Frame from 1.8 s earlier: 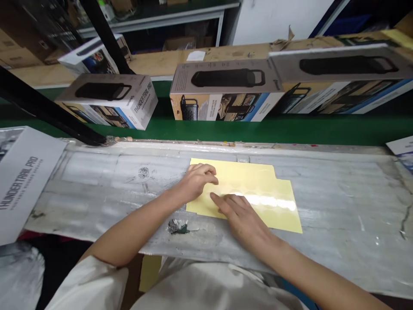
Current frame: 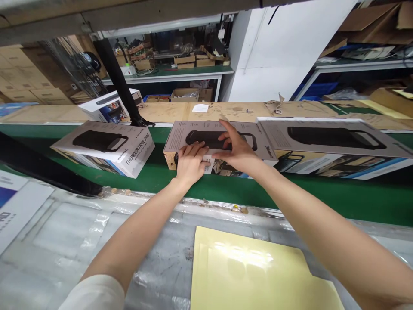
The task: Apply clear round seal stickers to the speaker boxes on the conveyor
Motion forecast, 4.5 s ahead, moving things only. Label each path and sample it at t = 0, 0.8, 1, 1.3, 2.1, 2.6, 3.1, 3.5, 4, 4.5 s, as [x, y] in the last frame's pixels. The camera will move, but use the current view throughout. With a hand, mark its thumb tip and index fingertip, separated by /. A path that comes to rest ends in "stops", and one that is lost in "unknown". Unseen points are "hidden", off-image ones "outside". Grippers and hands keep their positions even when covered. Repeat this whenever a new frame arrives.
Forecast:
speaker box: [219, 146] [194, 159] [194, 159] [194, 159] [187, 156] [186, 157] [191, 151] [201, 160] stops
clear round sticker: [223, 120] [176, 142] [172, 145] [167, 135] [148, 134] hidden hidden hidden hidden hidden
left hand: [207, 160]/[209, 149] [174, 147]/[173, 125] [177, 149]/[180, 142] [165, 134]/[165, 132] [160, 147]/[164, 140] [157, 147]/[161, 143] [157, 141]/[155, 137] [153, 145]/[146, 143] [216, 282]/[219, 260] [216, 280]/[218, 257]
right hand: [213, 156]/[216, 122] [177, 145]/[185, 143] [173, 145]/[185, 146] [164, 134]/[175, 132] [152, 141]/[149, 132] [161, 138]/[151, 142] [196, 158]/[183, 161] [252, 274]/[239, 274] [237, 257]/[233, 270] [239, 261]/[231, 271]

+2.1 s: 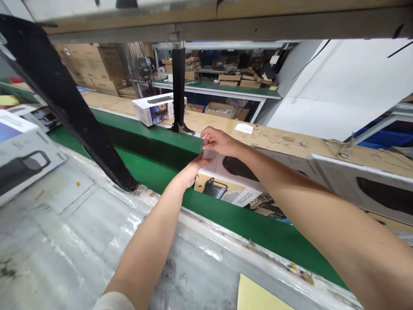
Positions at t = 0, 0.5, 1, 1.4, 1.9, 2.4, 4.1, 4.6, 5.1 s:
speaker box: [248, 181] [246, 182] [261, 179] [289, 199] [289, 199] [289, 199] [289, 199] [289, 199] [229, 181]
left hand: [214, 161]/[214, 152] [211, 160]/[212, 154] [208, 152]/[206, 146] [206, 156]/[200, 152] outside outside outside [275, 229]/[270, 233] [217, 144]/[216, 148]
right hand: [203, 150]/[202, 140] [211, 149]/[198, 150] [267, 190]/[242, 185] outside outside outside outside unknown

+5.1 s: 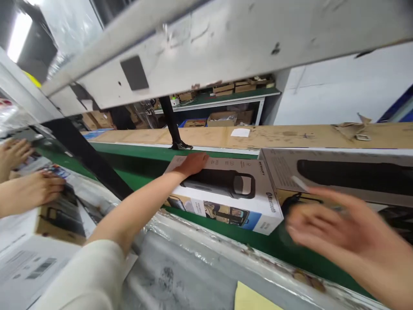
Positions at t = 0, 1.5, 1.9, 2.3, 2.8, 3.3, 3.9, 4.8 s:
speaker box: [219, 189] [202, 186] [197, 184] [177, 173] [169, 173] [165, 173] [164, 171] [159, 172]
clear round sticker: [286, 234] [207, 153] hidden hidden hidden hidden hidden hidden
clear round sticker: [299, 183] [210, 133] [288, 168] [238, 170] [216, 160] [206, 163] [210, 158] [197, 163]
left hand: [206, 157]/[208, 160] [191, 157]/[195, 158] [268, 202]/[250, 169] [219, 179]/[216, 161] [212, 170]/[208, 159] [208, 172]/[206, 163] [203, 171]/[201, 159] [198, 171]/[193, 158]
right hand: [274, 215]/[280, 180] [208, 153]/[208, 133] [283, 168]/[295, 169] [233, 165]/[241, 163] [210, 159]/[220, 158] [201, 164]/[209, 160] [203, 161]/[210, 159] [195, 161]/[200, 159]

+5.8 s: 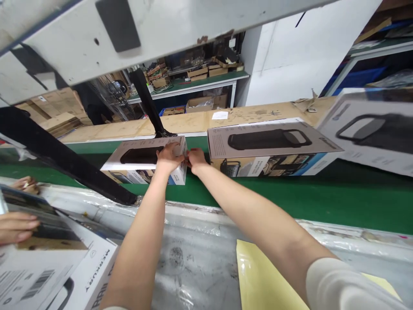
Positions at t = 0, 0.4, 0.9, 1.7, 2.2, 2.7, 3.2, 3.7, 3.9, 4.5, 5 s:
speaker box: [146, 160] [145, 161] [153, 168] [153, 168] [153, 168] hidden hidden hidden hidden hidden hidden
speaker box: [271, 149] [271, 149] [271, 149] [271, 149] [271, 149] [271, 149] [271, 149] [271, 149] [271, 149] [271, 149] [236, 166]
clear round sticker: hidden hidden hidden hidden hidden hidden hidden hidden hidden [386, 253] [244, 183]
clear round sticker: hidden hidden hidden hidden hidden hidden hidden hidden [307, 305] outside [240, 153]
left hand: [181, 156]/[180, 143] [179, 153]/[180, 143] [197, 159]/[196, 171] outside [296, 309]/outside outside outside outside outside [244, 193]/[240, 176] [221, 180]/[225, 168]

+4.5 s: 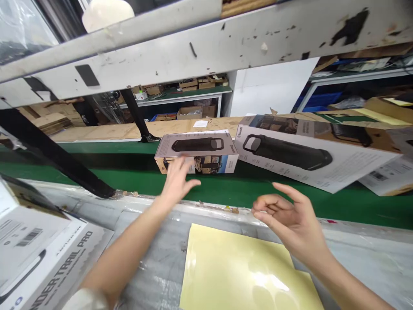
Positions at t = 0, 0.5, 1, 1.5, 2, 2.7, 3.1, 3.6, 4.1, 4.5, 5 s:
speaker box: [197, 152] [192, 164] [184, 167] [182, 168] [181, 168] [172, 169] stops
clear round sticker: [252, 212] [193, 175] [179, 177] hidden hidden hidden hidden hidden hidden hidden hidden
clear round sticker: [272, 183] [192, 153] [187, 152] [183, 151] [188, 139] [140, 153] hidden hidden hidden hidden hidden
left hand: [199, 186]/[197, 172] [185, 176]/[189, 167] [181, 178]/[185, 169] [178, 178]/[182, 168] [164, 171]/[163, 165] [144, 167]/[147, 158] [142, 166]/[145, 159] [141, 165]/[137, 160] [142, 159]/[134, 156] [235, 278]/[239, 274] [232, 275]/[244, 275]
right hand: [259, 209]/[270, 183] [198, 173]/[191, 157] [188, 176]/[172, 166] [185, 175]/[182, 154] [185, 158]/[186, 142] [140, 157]/[142, 151] [141, 158]/[134, 151] [140, 157]/[139, 160] [243, 240]/[232, 239] [265, 283]/[253, 283] [275, 297]/[257, 294]

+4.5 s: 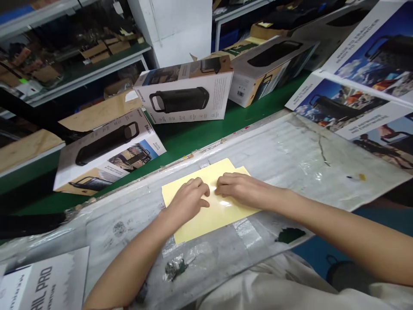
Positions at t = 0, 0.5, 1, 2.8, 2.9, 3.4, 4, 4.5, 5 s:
speaker box: [110, 153] [110, 153] [110, 153] [104, 159] [107, 161] [118, 163] [111, 166] [101, 170] [86, 172]
clear round sticker: hidden hidden hidden [175, 169] [141, 155] [91, 138] [85, 141] hidden hidden
clear round sticker: hidden hidden hidden [163, 131] [125, 122] [74, 117] [70, 128] [110, 129] [119, 132]
left hand: [205, 201]/[206, 197] [204, 201]/[211, 195] [202, 201]/[218, 200] [73, 136]/[81, 135] [86, 140]/[93, 141] [86, 142]/[95, 142] [83, 144]/[92, 143] [88, 142]/[90, 146] [125, 135]/[123, 129]
right hand: [222, 190]/[216, 195] [228, 193]/[219, 199] [236, 209]/[214, 203] [178, 155]/[165, 132] [137, 145]/[127, 123] [91, 139]/[76, 119] [93, 143]/[67, 128] [108, 131]/[116, 127] [121, 139]/[122, 130]

